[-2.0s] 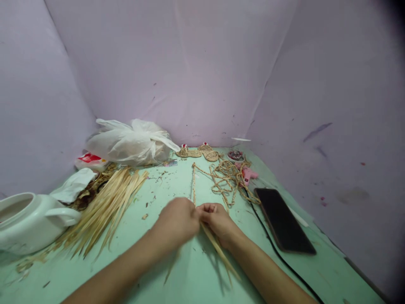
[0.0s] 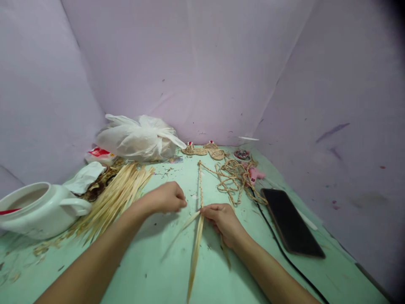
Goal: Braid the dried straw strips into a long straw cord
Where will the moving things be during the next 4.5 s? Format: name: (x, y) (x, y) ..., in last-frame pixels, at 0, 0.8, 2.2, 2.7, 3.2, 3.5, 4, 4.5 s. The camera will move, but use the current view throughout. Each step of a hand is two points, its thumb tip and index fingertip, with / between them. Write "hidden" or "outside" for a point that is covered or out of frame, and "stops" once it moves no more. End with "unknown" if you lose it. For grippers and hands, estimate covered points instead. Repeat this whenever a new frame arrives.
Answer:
single dried straw strip: hidden (146, 199) (181, 239) (187, 246) (158, 244) (165, 248) (183, 250) (187, 251)
left hand: (182, 204)/(181, 210) (153, 193)/(154, 195) (195, 216)/(194, 219) (198, 216)/(192, 217) (190, 209)/(180, 211) (192, 213)/(194, 216) (199, 213)/(200, 218) (199, 214)/(200, 217)

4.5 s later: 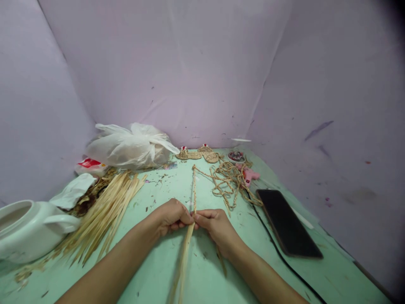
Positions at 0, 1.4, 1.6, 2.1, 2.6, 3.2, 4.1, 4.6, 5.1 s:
braided straw cord: (195, 198) (197, 199) (195, 200) (196, 201) (198, 201) (196, 197) (193, 203) stops
right hand: (193, 217)/(195, 229) (195, 217)/(198, 227) (195, 220)/(195, 228) (200, 220)/(194, 226) (203, 230)/(200, 236) (199, 212)/(197, 221) (214, 225)/(209, 228) (238, 282)/(234, 266) (237, 283)/(248, 300)

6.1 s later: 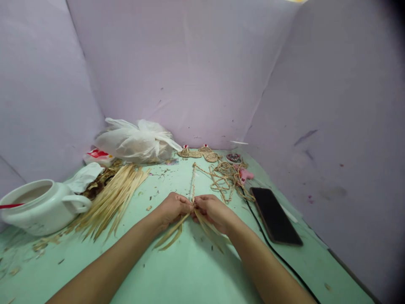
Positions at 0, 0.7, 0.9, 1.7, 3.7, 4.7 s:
left hand: (194, 209)/(190, 213) (192, 222)/(191, 227) (200, 228)/(202, 231) (196, 210)/(197, 215) (197, 213)/(192, 216) unknown
right hand: (193, 201)/(192, 206) (193, 210)/(191, 213) (191, 210)/(192, 212) (195, 209)/(198, 215) (204, 201)/(202, 207) (195, 213)/(194, 216)

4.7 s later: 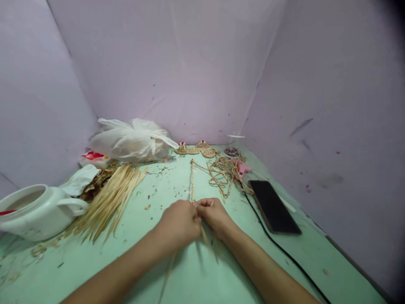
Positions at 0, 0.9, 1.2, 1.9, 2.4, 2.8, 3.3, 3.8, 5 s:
right hand: (193, 210)/(193, 213) (199, 223)/(197, 224) (194, 220)/(197, 224) (196, 213)/(195, 219) (191, 211)/(194, 218) (195, 212)/(196, 220) (198, 218)/(199, 225) (207, 183)/(208, 192) (191, 160)/(195, 164)

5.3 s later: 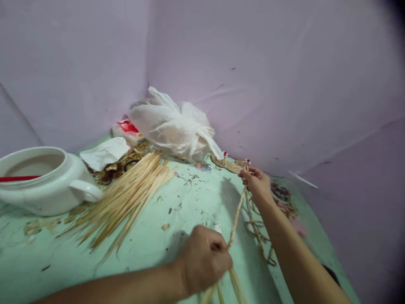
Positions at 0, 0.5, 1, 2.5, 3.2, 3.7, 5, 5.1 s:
braided straw cord: (237, 216) (250, 243) (214, 222) (246, 191) (230, 198) (231, 188) stops
left hand: (227, 259)/(221, 266) (222, 302)/(222, 303) unknown
right hand: (242, 171)/(242, 170) (267, 179)/(266, 177) (267, 180)/(264, 179) (255, 180)/(250, 181) (235, 201)/(234, 201) (235, 192)/(237, 194) (235, 191)/(235, 190) (234, 188)/(237, 188)

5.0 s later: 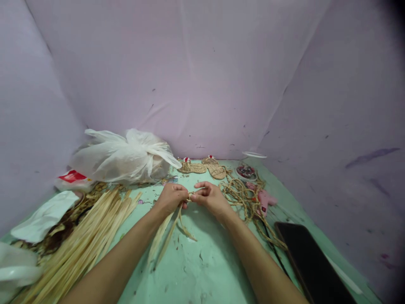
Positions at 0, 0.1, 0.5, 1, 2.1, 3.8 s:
braided straw cord: (190, 197) (190, 193) (190, 196) (197, 192) (199, 188) (197, 188)
left hand: (189, 196)/(189, 199) (189, 193)/(188, 196) (190, 194)/(190, 195) (195, 191)/(196, 191) (194, 189)/(194, 193) (196, 196)/(196, 199)
right hand: (191, 197)/(194, 195) (192, 193)/(196, 192) (192, 195)/(190, 195) (201, 188)/(199, 191) (203, 194)/(203, 195) (197, 190)/(197, 197)

